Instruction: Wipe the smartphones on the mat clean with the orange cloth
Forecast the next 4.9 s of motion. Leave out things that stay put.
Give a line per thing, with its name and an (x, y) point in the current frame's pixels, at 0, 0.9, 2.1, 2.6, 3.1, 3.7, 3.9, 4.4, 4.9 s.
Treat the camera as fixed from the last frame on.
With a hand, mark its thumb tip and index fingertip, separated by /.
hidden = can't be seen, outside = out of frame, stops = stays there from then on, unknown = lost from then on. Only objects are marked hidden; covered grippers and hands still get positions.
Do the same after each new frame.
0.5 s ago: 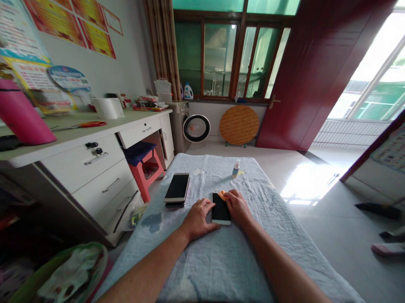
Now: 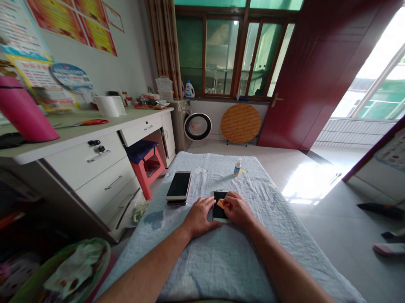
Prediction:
orange cloth: (221, 203) (212, 191) (225, 205) (231, 220) (226, 195) (227, 198) (228, 198) (226, 196) (213, 196)
left hand: (222, 226)/(218, 202) (224, 226)/(221, 202) (223, 226)/(219, 201) (223, 226)/(219, 202) (221, 225)/(219, 201) (223, 236)/(220, 206) stops
right hand: (229, 206)/(224, 208) (215, 191)/(213, 196) (231, 207)/(225, 208) (234, 218)/(228, 220) (230, 193)/(226, 192) (230, 199)/(228, 197) (228, 199)/(227, 197) (230, 198)/(226, 198) (215, 194)/(214, 199)

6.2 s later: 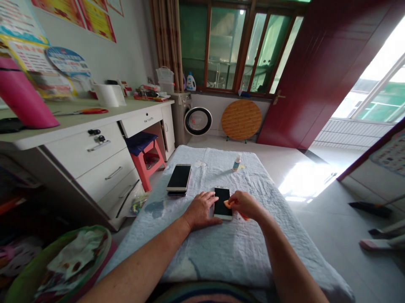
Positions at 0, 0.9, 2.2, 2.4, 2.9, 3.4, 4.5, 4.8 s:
orange cloth: (228, 205) (215, 187) (228, 206) (227, 192) (229, 190) (230, 198) (213, 184) (221, 183)
right hand: (234, 205)/(227, 206) (218, 186)/(216, 189) (233, 206)/(227, 207) (230, 192)/(226, 193) (230, 190)/(228, 189) (230, 199)/(230, 200) (212, 183)/(212, 184) (220, 182)/(220, 184)

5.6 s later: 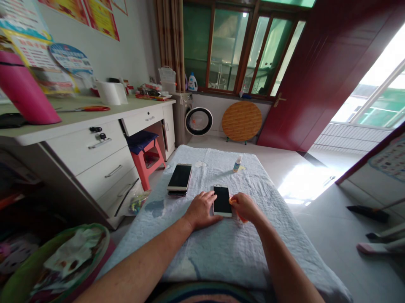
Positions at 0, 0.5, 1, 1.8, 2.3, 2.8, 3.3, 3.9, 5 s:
orange cloth: (234, 205) (242, 222) (225, 190) (213, 186) hidden hidden hidden (224, 217) (237, 213)
left hand: (223, 220)/(218, 197) (223, 219)/(218, 197) (223, 220)/(218, 198) (221, 219)/(213, 184) (220, 218)/(213, 183) (217, 226)/(221, 200) (217, 208)/(220, 199) stops
right hand: (233, 201)/(231, 204) (235, 212)/(232, 215) (227, 188)/(224, 191) (212, 188)/(212, 191) (212, 209)/(212, 209) (218, 211)/(215, 216) (216, 218)/(214, 218) (228, 216)/(227, 217) (240, 213)/(236, 213)

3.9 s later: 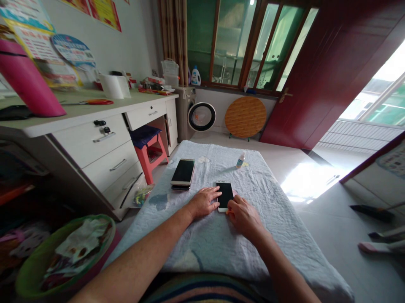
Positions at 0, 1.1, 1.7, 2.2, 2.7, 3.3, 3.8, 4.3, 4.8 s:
orange cloth: (227, 212) (240, 209) (218, 211) (234, 209) (238, 210) (229, 180) (225, 178) (215, 178) (226, 178)
left hand: (219, 206)/(223, 194) (219, 206)/(223, 194) (219, 204)/(221, 194) (219, 213)/(221, 193) (225, 217)/(222, 194) stops
right hand: (231, 211)/(230, 212) (243, 209)/(238, 209) (220, 209)/(216, 212) (237, 209)/(233, 210) (233, 198)/(234, 200) (231, 179)/(229, 177) (226, 176)/(225, 176) (217, 177)/(214, 176) (227, 177)/(225, 178)

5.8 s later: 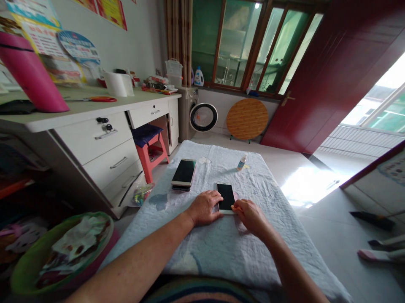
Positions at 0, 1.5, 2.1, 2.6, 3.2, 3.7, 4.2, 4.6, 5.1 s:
orange cloth: (234, 209) hidden hidden hidden hidden (228, 202) (224, 194) (220, 183) (219, 182)
left hand: (223, 217)/(225, 201) (221, 213)/(223, 203) (221, 214)/(218, 186) (219, 211)/(216, 180) (223, 215)/(222, 195) (227, 215)/(223, 194) (226, 214)/(225, 194) (226, 213)/(224, 194) (224, 212)/(222, 190)
right hand: (236, 207)/(233, 211) (221, 179)/(219, 181) (215, 189)/(214, 192) (216, 209)/(214, 211) (221, 206)/(221, 213) (230, 200)/(227, 207) (226, 192)/(223, 195) (221, 181)/(220, 183) (222, 196)/(221, 199)

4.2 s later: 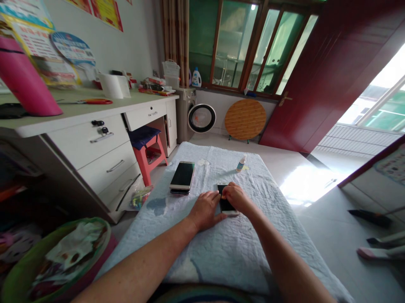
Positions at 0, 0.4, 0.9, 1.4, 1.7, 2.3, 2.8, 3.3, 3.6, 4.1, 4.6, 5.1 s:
orange cloth: (223, 196) (219, 185) (219, 184) (219, 183) (219, 180) (229, 202) (224, 180) (222, 197) (231, 203) (235, 192) (239, 202) (239, 197)
white smartphone with black screen: (228, 200) (229, 201) (225, 197) (226, 195) (226, 195) (225, 192) (226, 193) (225, 191) stops
left hand: (226, 217)/(225, 197) (226, 216)/(224, 197) (224, 215)/(221, 193) (219, 209)/(224, 199) (218, 206)/(223, 199) (220, 206)/(223, 198) (220, 207)/(224, 198) (221, 206)/(224, 200) (221, 206)/(223, 202) (220, 206)/(222, 197) (221, 208)/(223, 197) (226, 208)/(223, 193)
right hand: (226, 195)/(223, 198) (221, 183)/(219, 185) (222, 199)/(221, 201) (220, 181)/(218, 183) (220, 178)/(218, 180) (232, 199)/(228, 202) (226, 178)/(224, 181) (225, 194)/(221, 198) (234, 201)/(229, 203) (237, 192)/(235, 193) (233, 190)/(234, 193) (236, 185)/(236, 188)

